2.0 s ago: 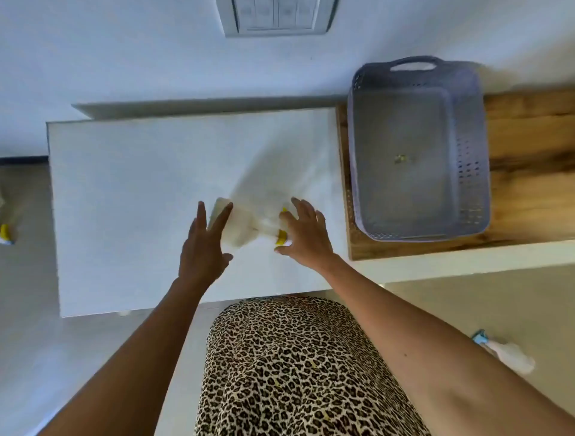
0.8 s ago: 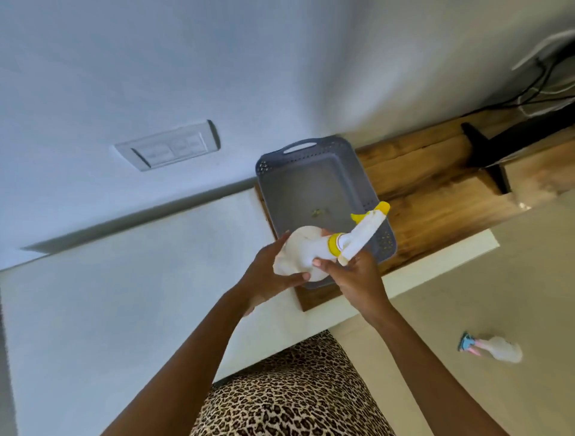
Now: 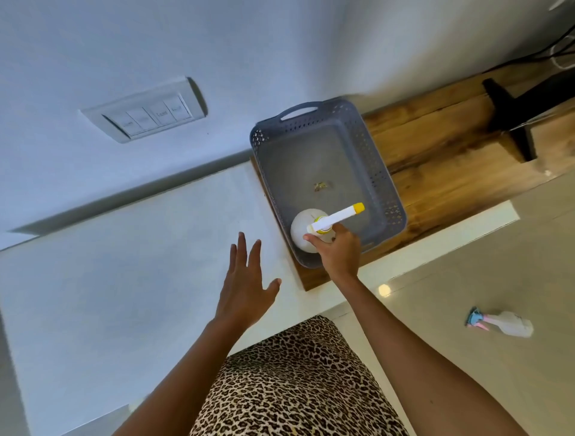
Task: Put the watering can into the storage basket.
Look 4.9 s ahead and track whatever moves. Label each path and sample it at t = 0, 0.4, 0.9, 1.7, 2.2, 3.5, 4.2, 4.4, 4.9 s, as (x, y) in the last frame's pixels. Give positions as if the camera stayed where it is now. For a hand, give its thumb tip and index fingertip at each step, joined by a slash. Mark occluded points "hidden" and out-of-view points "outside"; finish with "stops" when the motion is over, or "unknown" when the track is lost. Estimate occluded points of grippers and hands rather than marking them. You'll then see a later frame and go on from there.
spray bottle with light blue and pink head: (504, 323) (504, 323) (504, 323) (504, 323) (504, 323) outside outside (562, 241) (359, 137)
left hand: (280, 274)/(258, 234) (286, 289)/(263, 248) (365, 318)/(350, 259) outside (508, 320)/(508, 297) outside outside outside (343, 108)/(339, 90)
right hand: (305, 234)/(320, 225) (307, 244)/(324, 222) (407, 288)/(423, 261) outside (520, 339)/(518, 327) outside outside (569, 210)/outside (409, 70)/(413, 34)

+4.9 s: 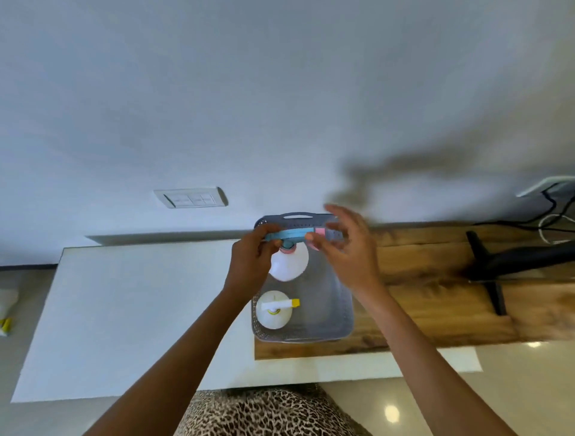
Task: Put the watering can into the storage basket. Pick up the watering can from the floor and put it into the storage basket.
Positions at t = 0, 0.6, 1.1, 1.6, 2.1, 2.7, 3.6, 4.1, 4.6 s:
spray bottle with light blue and pink head: (288, 257) (277, 265) (276, 270) stops
spray bottle with white head and yellow collar: hidden hidden hidden hidden hidden (88, 309) (88, 309) (88, 309) (106, 306)
left hand: (274, 240)/(278, 229) (263, 255)/(267, 252) (263, 261)/(264, 256) (246, 270)/(241, 260) outside outside outside outside (8, 325)/outside
right hand: (306, 234)/(314, 216) (288, 257)/(288, 250) (285, 263)/(286, 255) (272, 254)/(283, 245) (47, 353)/(61, 344) outside outside (73, 327)/(86, 315) (111, 316)/(117, 304)

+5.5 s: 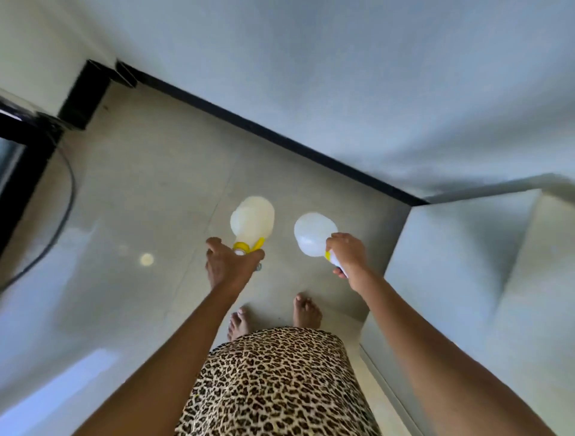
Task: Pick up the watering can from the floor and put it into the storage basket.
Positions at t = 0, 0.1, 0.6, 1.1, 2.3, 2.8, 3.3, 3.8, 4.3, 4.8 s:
spray bottle with yellow trigger and blue tip: (250, 227) (250, 233) outside hidden hidden outside outside outside outside outside
spray bottle with white head and yellow collar: (319, 238) (320, 241) outside hidden hidden outside outside outside outside outside
right hand: (327, 244)/(326, 238) (326, 241)/(329, 239) outside unknown

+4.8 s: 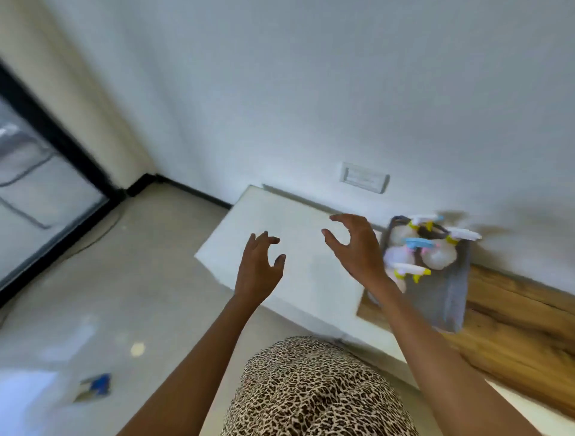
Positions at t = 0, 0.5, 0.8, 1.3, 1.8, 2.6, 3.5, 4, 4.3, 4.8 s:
spray bottle with labeled blue head: (88, 385) (88, 385) (88, 385) (88, 385) (88, 385) (61, 388) outside outside outside (246, 235)
left hand: (281, 254)/(275, 237) (48, 373)/(38, 361) outside outside outside (52, 429)/(50, 429) outside outside (31, 309)/(12, 295) (254, 222)/(264, 206)
right hand: (325, 233)/(330, 220) (85, 309)/(87, 297) outside outside (43, 400)/(51, 395) (71, 393)/(82, 386) outside outside outside/(5, 301) (277, 211)/(257, 190)

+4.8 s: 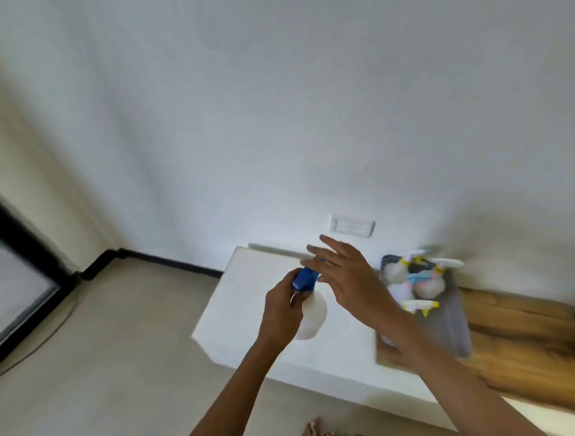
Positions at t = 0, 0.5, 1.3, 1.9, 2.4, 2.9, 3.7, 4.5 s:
spray bottle with labeled blue head: (307, 306) (416, 268) (451, 296) (436, 306) (433, 307) (444, 306) stops
left hand: (304, 289)/(311, 272) (423, 252)/(428, 239) (437, 261)/(439, 256) (435, 266)/(436, 262) (429, 267)/(430, 263) (408, 270)/(408, 265) outside unknown
right hand: (327, 275)/(306, 258) (458, 245)/(444, 232) (485, 279)/(474, 271) (460, 288)/(454, 282) (457, 288)/(453, 280) (433, 268)/(431, 265) outside unknown

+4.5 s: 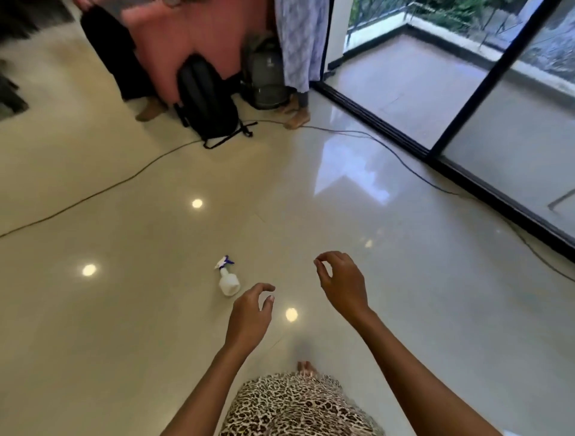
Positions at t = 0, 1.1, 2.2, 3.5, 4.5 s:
spray bottle with navy trigger and collar: (228, 280) (228, 281) (298, 231) hidden hidden
left hand: (269, 292)/(273, 285) (225, 274)/(225, 282) (305, 225)/(299, 219) unknown
right hand: (314, 257)/(314, 257) (227, 273)/(234, 275) (308, 220)/(311, 222) unknown

